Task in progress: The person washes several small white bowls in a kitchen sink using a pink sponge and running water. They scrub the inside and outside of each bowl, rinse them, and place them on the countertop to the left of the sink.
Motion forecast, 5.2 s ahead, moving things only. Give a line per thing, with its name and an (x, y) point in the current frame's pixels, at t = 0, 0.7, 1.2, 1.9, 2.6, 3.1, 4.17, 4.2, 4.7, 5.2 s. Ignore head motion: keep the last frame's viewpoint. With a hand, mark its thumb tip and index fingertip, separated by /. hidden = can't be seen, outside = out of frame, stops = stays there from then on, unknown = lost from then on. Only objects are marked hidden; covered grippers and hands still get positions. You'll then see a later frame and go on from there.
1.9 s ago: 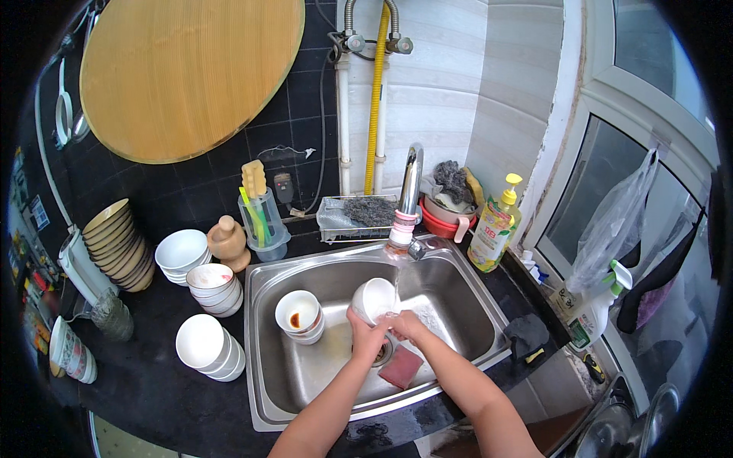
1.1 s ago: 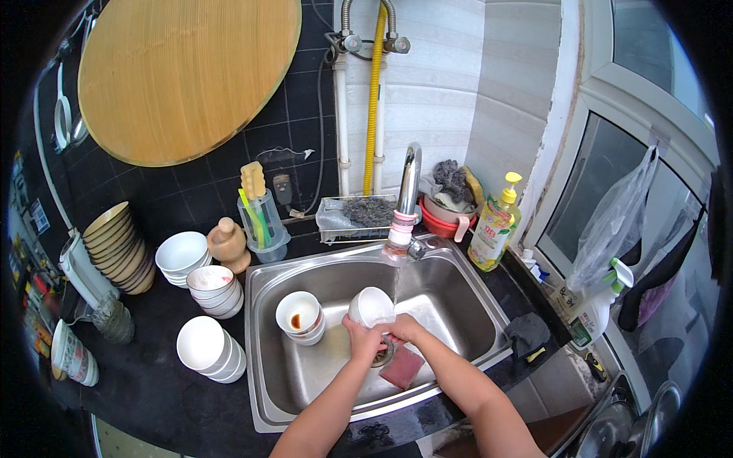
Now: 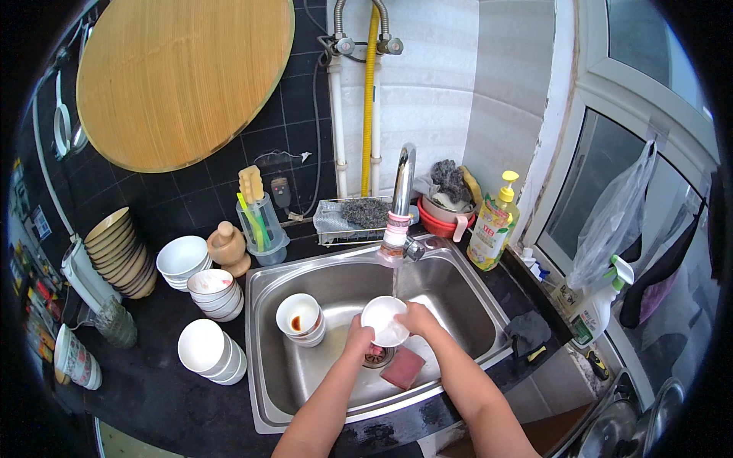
small white bowl: (385, 321) (383, 317) (405, 294) (378, 299) (388, 317) (382, 313) (288, 333) (282, 330) (150, 309) (186, 352)
left hand: (373, 332)/(369, 318) (365, 325)/(361, 304) (387, 322)/(382, 290) (373, 318)/(352, 295) (380, 320)/(378, 322) (392, 327)/(368, 302) (287, 341)/(251, 305) (277, 336)/(250, 306) (150, 320)/(160, 312) (185, 359)/(188, 357)
right hand: (395, 313)/(399, 304) (398, 317)/(397, 315) (418, 289)/(409, 285) (401, 299)/(400, 285) (410, 311)/(414, 321) (392, 326)/(392, 326) (328, 335)/(327, 329) (323, 333)/(322, 328) (314, 337)/(309, 332) (348, 333)/(343, 330)

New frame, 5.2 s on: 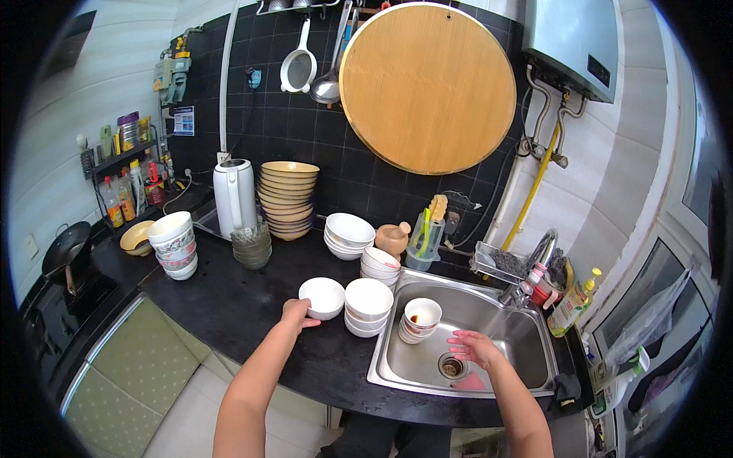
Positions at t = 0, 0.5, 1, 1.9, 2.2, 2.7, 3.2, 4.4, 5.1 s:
small white bowl with red pattern: (423, 315) (423, 315) (419, 316) (448, 311) (478, 332) (476, 336) (477, 335) (477, 341) (476, 342)
left hand: (310, 303)/(307, 303) (306, 286)/(288, 279) (389, 284)/(394, 274) (422, 335)/(422, 334) (450, 344)/(447, 340) (467, 345)/(463, 338) (466, 342)/(461, 328) (467, 348)/(461, 334) (466, 349)/(459, 334)
right hand: (462, 336)/(455, 334) (451, 335)/(447, 337) (432, 320)/(440, 328) (458, 321)/(456, 323) (491, 339)/(491, 341) (477, 349)/(477, 351) (468, 342)/(473, 348) (474, 339)/(482, 348) (468, 345)/(478, 349)

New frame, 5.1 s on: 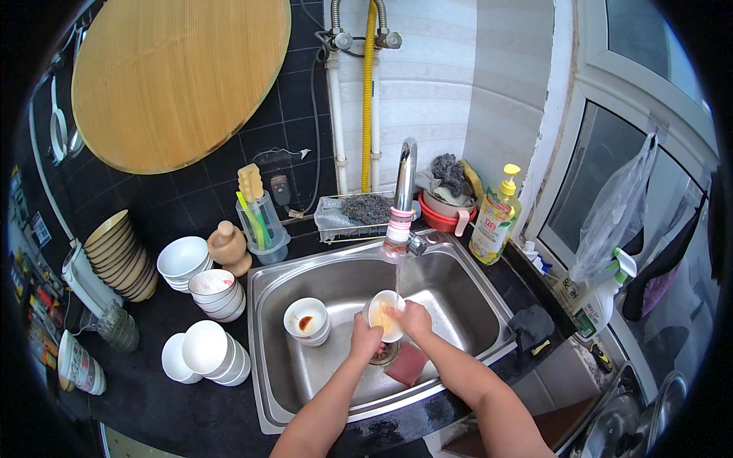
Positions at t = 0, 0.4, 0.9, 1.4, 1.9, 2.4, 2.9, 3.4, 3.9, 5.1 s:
small white bowl with red pattern: (387, 315) (388, 314) (391, 328) (376, 314) (377, 312) (385, 311) (395, 310) (402, 299) (381, 292) (385, 302)
left hand: (379, 328)/(364, 311) (378, 326)/(364, 309) (378, 334)/(381, 325) (365, 321)/(363, 314) (361, 308)/(361, 312) (367, 303)/(370, 304) (394, 309)/(389, 288) (396, 316)/(374, 294) (367, 304)/(364, 293) (373, 303)/(374, 307)
right hand: (383, 316)/(401, 312) (386, 316)/(400, 317) (382, 314)/(393, 308) (384, 312)/(380, 292) (381, 342)/(377, 318) (387, 302)/(384, 308) (406, 286)/(397, 294) (423, 282)/(406, 284) (405, 286)/(392, 283) (391, 299)/(387, 304)

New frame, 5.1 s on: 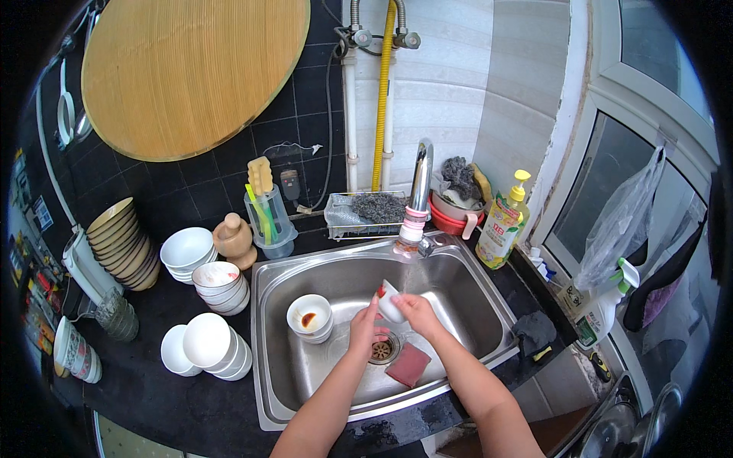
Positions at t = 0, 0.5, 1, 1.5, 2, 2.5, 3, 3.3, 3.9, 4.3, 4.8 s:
small white bowl with red pattern: (389, 302) (390, 307) (380, 301) (382, 309) (395, 325) (386, 309) (362, 318) (363, 328) (241, 299) (162, 325) (188, 344)
left hand: (377, 303)/(377, 307) (371, 312)/(372, 311) (368, 309)/(361, 303) (372, 318)/(373, 309) (381, 319)/(387, 333) (385, 328)/(373, 290) (342, 339)/(351, 304) (336, 338)/(346, 309) (213, 298)/(204, 284) (156, 337)/(153, 335) (175, 346)/(170, 343)
right hand: (396, 299)/(391, 305) (383, 337)/(377, 313) (388, 337)/(378, 317) (399, 303)/(407, 290) (414, 320)/(413, 330) (392, 310)/(390, 311) (380, 321)/(377, 324) (378, 341)/(377, 338) (384, 326)/(376, 319) (376, 328)/(371, 322) (355, 333)/(353, 326)

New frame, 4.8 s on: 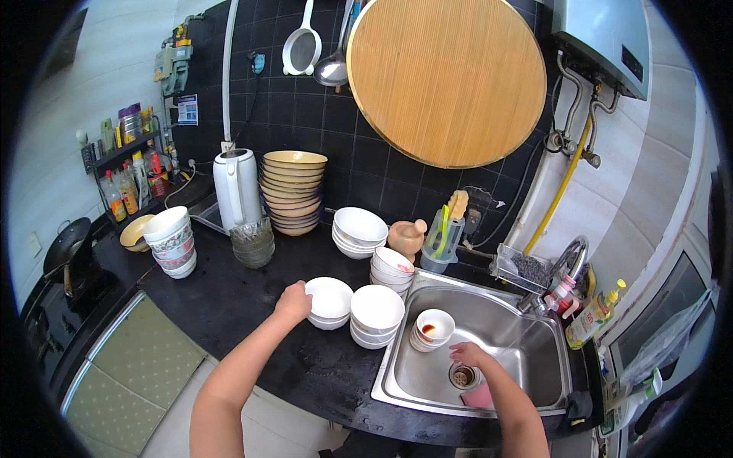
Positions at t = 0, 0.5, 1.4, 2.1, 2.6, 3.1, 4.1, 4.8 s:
small white bowl with red pattern: (434, 326) (433, 326) (435, 328) (495, 343) (507, 342) (511, 339) (505, 336) (510, 350)
left hand: (308, 296)/(301, 291) (309, 288)/(297, 275) (432, 356)/(430, 350) (461, 357)/(461, 352) (469, 351)/(464, 355) (488, 347)/(490, 348) (489, 343)/(491, 339) (495, 366)/(495, 364)
right hand: (451, 356)/(450, 350) (431, 346)/(432, 342) (430, 340)/(431, 337) (486, 363)/(489, 360) (513, 345)/(506, 349) (525, 343)/(520, 347) (496, 345)/(508, 334) (504, 341)/(506, 337)

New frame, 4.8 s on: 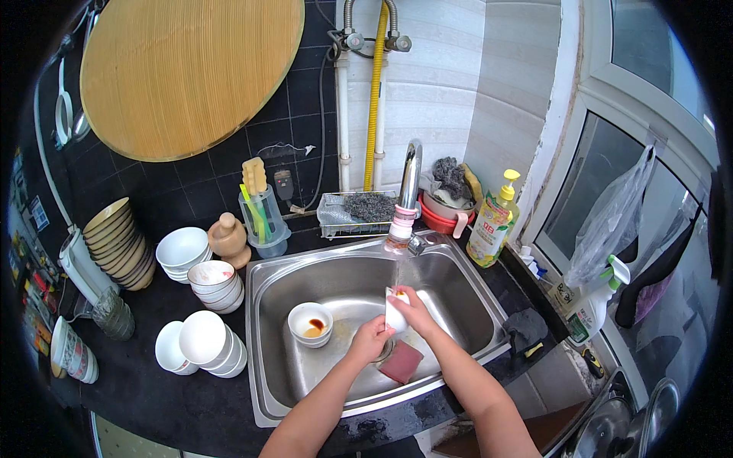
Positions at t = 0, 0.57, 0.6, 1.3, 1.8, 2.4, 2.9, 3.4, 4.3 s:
small white bowl with red pattern: (396, 310) (401, 307) (395, 303) (390, 307) (379, 299) (381, 291) (369, 307) (394, 286) (373, 311)
left hand: (395, 329)/(395, 325) (387, 323)/(391, 315) (383, 319)/(387, 311) (381, 317)/(385, 309) (352, 305)/(359, 299) (392, 302)/(356, 291) (367, 278)/(368, 281) (399, 309)/(395, 284) (365, 309)/(357, 308)
right hand: (390, 298)/(395, 289) (412, 287)/(398, 292) (412, 286)/(398, 291) (407, 285)/(391, 296) (405, 287)/(388, 289) (404, 287)/(391, 283) (374, 304)/(369, 298) (416, 284)/(404, 276) (377, 336)/(367, 327)

